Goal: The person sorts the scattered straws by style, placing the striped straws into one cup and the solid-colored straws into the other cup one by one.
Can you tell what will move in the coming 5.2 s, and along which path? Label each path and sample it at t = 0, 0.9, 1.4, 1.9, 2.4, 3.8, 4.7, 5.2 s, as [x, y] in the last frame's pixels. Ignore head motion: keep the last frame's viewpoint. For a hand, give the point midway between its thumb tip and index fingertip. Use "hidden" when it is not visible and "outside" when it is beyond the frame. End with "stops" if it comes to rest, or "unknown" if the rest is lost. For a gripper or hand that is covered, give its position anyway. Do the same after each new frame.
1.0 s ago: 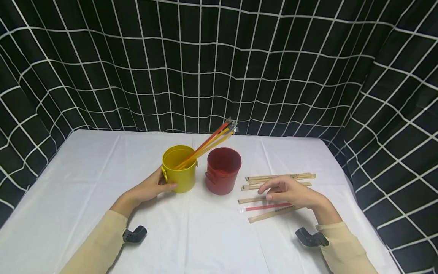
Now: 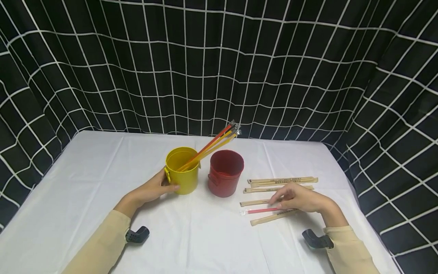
red straw in clear wrapper: [283, 209] [285, 209] [279, 197] [279, 182] [287, 178] [263, 151] [243, 150] [222, 158]
right hand: [279, 200] [276, 204] [278, 193] [282, 179] [288, 171] [270, 145] [257, 147] [239, 155]

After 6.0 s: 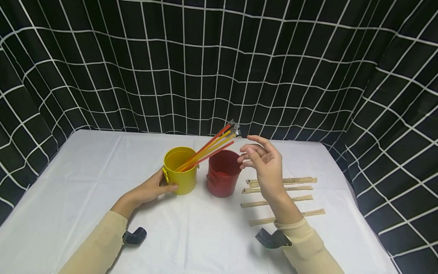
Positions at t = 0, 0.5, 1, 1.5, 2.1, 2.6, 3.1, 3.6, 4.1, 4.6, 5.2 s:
right hand: [253, 143] [264, 141] [269, 142] [279, 136] [294, 144] [293, 148] [292, 151] [291, 152] [284, 161] [281, 169] [279, 181]

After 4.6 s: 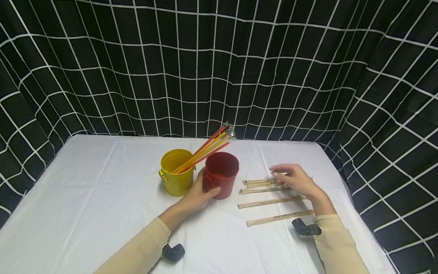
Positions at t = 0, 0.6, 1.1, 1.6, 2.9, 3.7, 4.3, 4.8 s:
brown paper-wrapped straw: [274, 190] [274, 189] [275, 192] [276, 188] [304, 148] [282, 153] [256, 166] [246, 167]
right hand: [277, 169] [275, 182] [273, 186] [274, 184] [300, 148] [281, 153] [259, 164] [258, 168]

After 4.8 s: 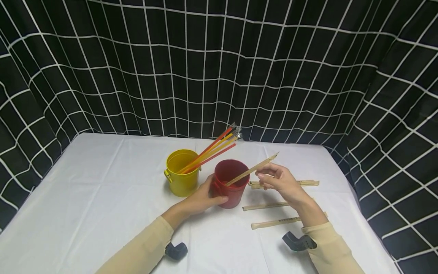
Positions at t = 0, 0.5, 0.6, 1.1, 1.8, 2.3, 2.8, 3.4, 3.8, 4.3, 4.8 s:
brown paper-wrapped straw: [283, 182] [283, 182] [283, 182] [283, 182] [283, 183] [284, 185] [285, 185] [291, 170] [301, 153] [321, 147] [328, 149]
right hand: [263, 170] [279, 162] [281, 162] [284, 172] [285, 176] [285, 179] [285, 181] [291, 166] [298, 155] [312, 149] [316, 152]

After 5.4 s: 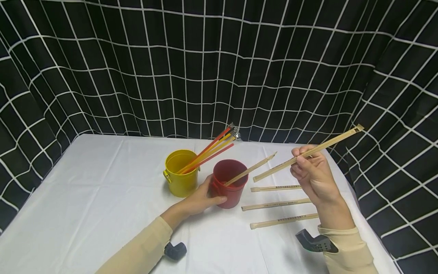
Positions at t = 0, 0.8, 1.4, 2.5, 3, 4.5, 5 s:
brown paper-wrapped straw: [307, 154] [283, 160] [268, 164] [251, 171] stops
brown paper-wrapped straw: [285, 187] [285, 187] [285, 187] [285, 187] [286, 188] [335, 147] [324, 147]
right hand: [297, 155] [279, 160] [267, 164] [291, 174] [287, 182] [321, 154] [312, 153]

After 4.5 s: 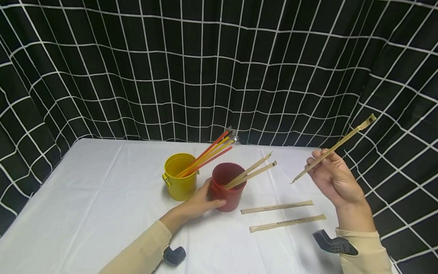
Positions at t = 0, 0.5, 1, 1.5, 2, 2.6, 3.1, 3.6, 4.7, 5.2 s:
brown paper-wrapped straw: [332, 149] [321, 149] [297, 148] [275, 155] [261, 159] [247, 162] stops
right hand: [318, 156] [309, 155] [286, 155] [270, 160] [262, 160] [259, 165] [265, 162] [276, 170] [278, 199] [279, 201]

